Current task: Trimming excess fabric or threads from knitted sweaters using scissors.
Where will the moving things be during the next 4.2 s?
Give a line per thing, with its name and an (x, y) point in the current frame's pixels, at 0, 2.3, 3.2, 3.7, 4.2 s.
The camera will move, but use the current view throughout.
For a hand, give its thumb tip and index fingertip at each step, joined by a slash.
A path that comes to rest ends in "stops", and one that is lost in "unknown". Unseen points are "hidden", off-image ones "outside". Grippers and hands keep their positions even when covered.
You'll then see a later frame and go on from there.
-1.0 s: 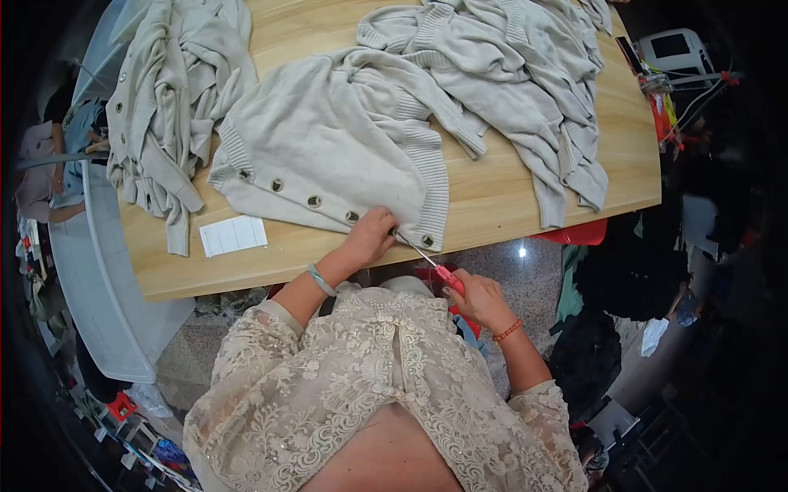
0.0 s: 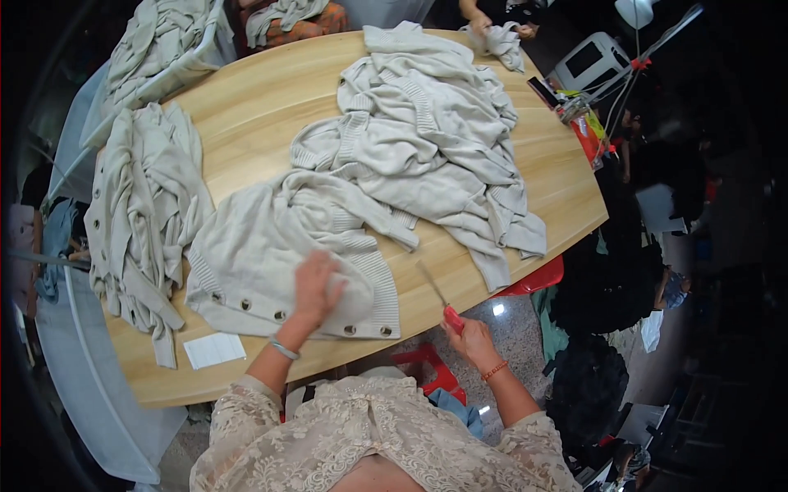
red air blow gun with metal nozzle: (452, 317) (552, 187) (661, 109) (345, 154) (291, 303)
light grey buttoned knit cardigan: (431, 166) (389, 217) (464, 133) (305, 263) (309, 259)
left hand: (342, 284)/(336, 264) (271, 107)/(272, 117) (249, 30)/(328, 7) (203, 310)/(195, 294) (265, 326)/(234, 283)
right hand: (445, 324)/(454, 327) (526, 210)/(518, 209) (631, 107)/(628, 98) (352, 187)/(349, 167) (298, 338)/(291, 309)

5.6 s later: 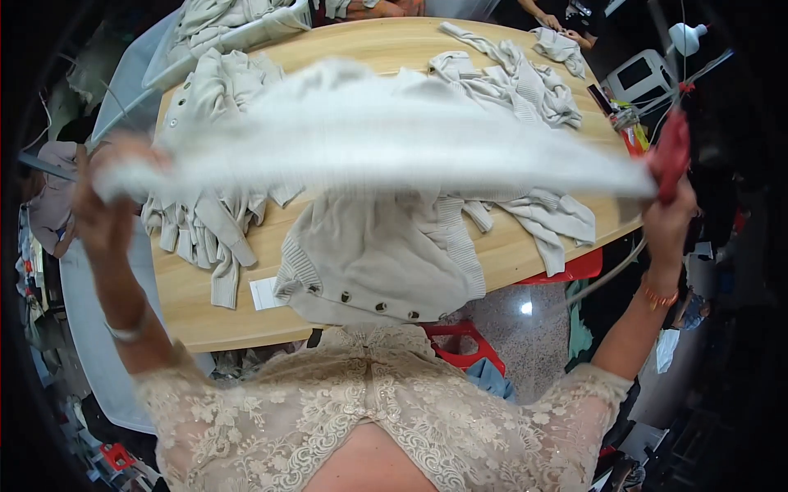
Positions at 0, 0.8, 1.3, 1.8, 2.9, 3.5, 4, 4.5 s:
red air blow gun with metal nozzle: (671, 150) (532, 276) (519, 314) (445, 305) (419, 307) (351, 304) (490, 223) (542, 152)
light grey buttoned knit cardigan: (376, 135) (406, 210) (406, 214) (386, 217) (381, 227) (379, 220) (405, 204) (443, 183)
left hand: (135, 168)/(139, 147) (308, 268)/(310, 252) (457, 301)/(469, 275) (460, 303)/(472, 278) (328, 289)/(330, 264) (296, 276)/(296, 253) (356, 153)/(354, 152) (380, 146)/(377, 135)
right hand: (647, 190)/(645, 167) (542, 292)/(546, 284) (522, 326)/(527, 318) (459, 316)/(463, 305) (428, 317)/(429, 305) (364, 313)/(369, 302) (482, 230)/(484, 245) (534, 169)/(543, 168)

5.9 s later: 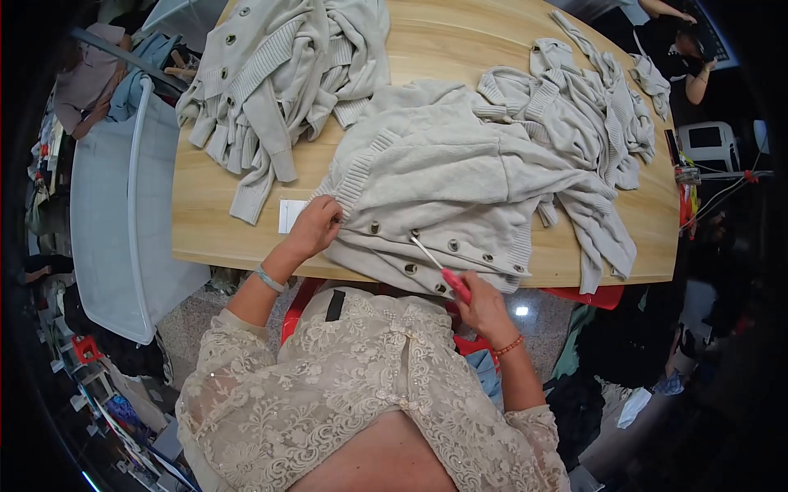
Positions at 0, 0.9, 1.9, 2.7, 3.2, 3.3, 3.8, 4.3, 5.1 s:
red air blow gun with metal nozzle: (454, 284) (430, 289) (441, 304) (471, 313) (468, 313) (462, 316) (499, 324) (491, 328) (516, 338)
light grey buttoned knit cardigan: (437, 178) (441, 184) (455, 185) (470, 185) (464, 185) (466, 185) (473, 181) stops
left hand: (336, 224)/(339, 215) (372, 234)/(376, 226) (403, 242)/(406, 228) (438, 248)/(449, 231) (426, 254)/(432, 248) (424, 253)/(430, 250) (465, 265)/(470, 253) (456, 263)/(464, 256) (494, 277)/(505, 266)
right hand: (454, 294)/(462, 279) (432, 303)/(439, 293) (445, 319)/(453, 309) (469, 324)/(477, 314) (465, 329)/(473, 322) (464, 329)/(472, 322) (496, 335)/(504, 328) (487, 342)/(495, 334) (511, 349)/(519, 342)

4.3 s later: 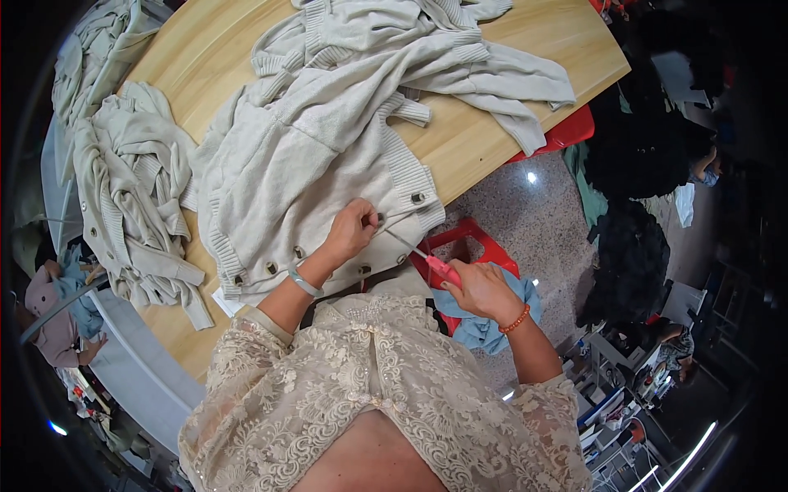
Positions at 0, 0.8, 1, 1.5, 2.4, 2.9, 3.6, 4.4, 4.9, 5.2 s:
red air blow gun with metal nozzle: (442, 269) (480, 258) (477, 270) (467, 269) (438, 83) (390, 15) (443, 18) (485, 0) (686, 14) (480, 120)
light grey buttoned knit cardigan: (305, 166) (305, 165) (308, 165) (307, 168) (315, 182) (319, 194) stops
light grey buttoned knit cardigan: (363, 27) (363, 27) (363, 27) (363, 27) (363, 27) (360, 3) outside outside outside (263, 37)
left hand: (371, 229)/(372, 218) (420, 211)/(423, 193) (417, 214)/(419, 206) (409, 223)/(416, 216) (352, 170)/(348, 139) (347, 143)/(337, 110) (371, 31)/(355, 27) (381, 94)/(388, 41) unknown
right hand: (445, 287)/(452, 271) (480, 274)/(487, 260) (479, 282)/(487, 268) (468, 284)/(475, 269) (428, 100)/(441, 98) (401, 31)/(407, 29) (448, 35)/(447, 36) (467, 22)/(465, 1) (639, 13)/outside (480, 160)/(472, 125)

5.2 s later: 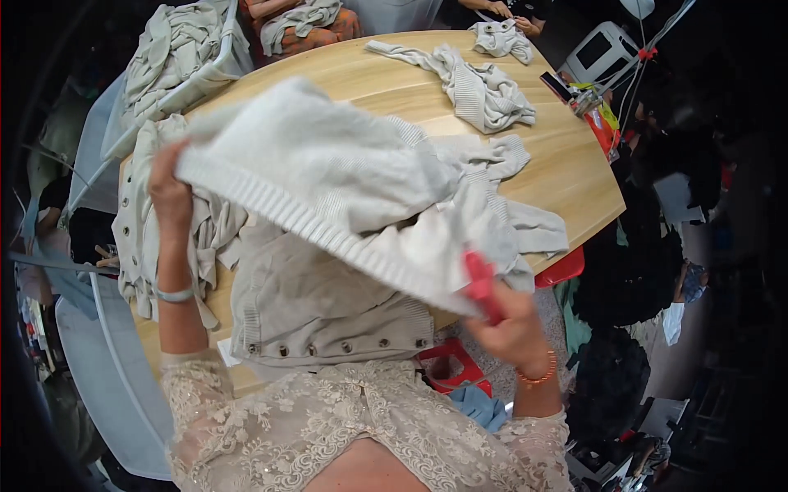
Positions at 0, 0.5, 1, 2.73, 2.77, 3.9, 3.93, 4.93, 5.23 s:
red air blow gun with metal nozzle: (480, 285) (376, 284) (547, 273) (412, 345) (410, 347) (311, 363) (308, 363) (361, 357) (436, 345)
light grey buttoned knit cardigan: (357, 184) (325, 215) (300, 279) (312, 260) stops
left hand: (188, 164)/(190, 140) (344, 316)/(345, 305) (180, 379)/(180, 373) (374, 334)/(382, 308) (368, 335)/(376, 309) (239, 331)/(225, 318) (238, 330)/(227, 318) (333, 325)/(324, 294) (381, 316)/(386, 288)
right hand: (473, 311)/(474, 288) (364, 321)/(368, 293) (514, 286)/(515, 275) (419, 360)/(423, 346) (419, 360)/(422, 346) (329, 371)/(316, 357) (326, 371)/(315, 357) (373, 369)/(371, 355) (433, 359)/(442, 353)

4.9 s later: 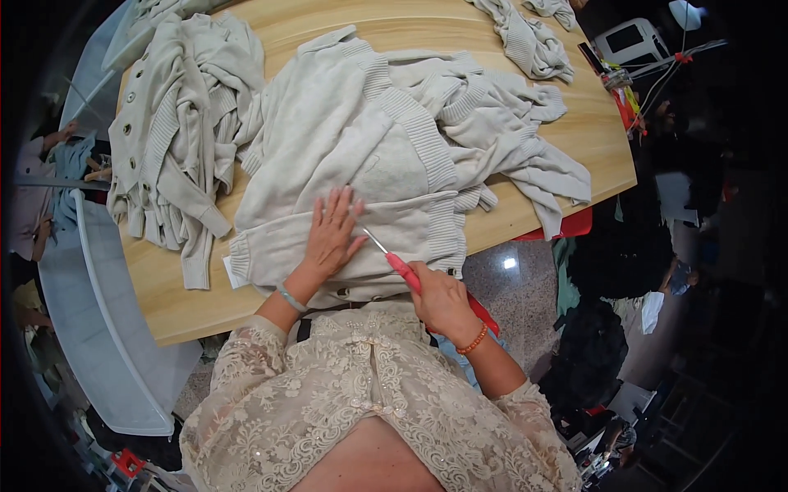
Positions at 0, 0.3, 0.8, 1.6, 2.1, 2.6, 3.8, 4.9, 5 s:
red air blow gun with metal nozzle: (403, 271) (478, 263) (485, 226) (481, 186) (468, 184) (486, 151) (484, 231) (359, 288) (375, 288)
light grey buttoned knit cardigan: (345, 166) (340, 164) (336, 148) (336, 163) (344, 158) (390, 158) (356, 183) stops
left hand: (363, 238)/(359, 200) (416, 231)/(426, 200) (293, 124)/(280, 114) (264, 102)/(257, 102) (277, 96)/(274, 96) (361, 224)/(379, 207) (275, 263)/(274, 248) (281, 260)/(281, 248) (302, 260)/(301, 243)
right hand: (415, 284)/(414, 269) (475, 278)/(483, 272) (484, 234)/(484, 223) (477, 195)/(480, 195) (469, 195)/(472, 194) (469, 165)/(475, 158) (484, 243)/(497, 235) (367, 300)/(364, 282) (380, 299)/(377, 283)

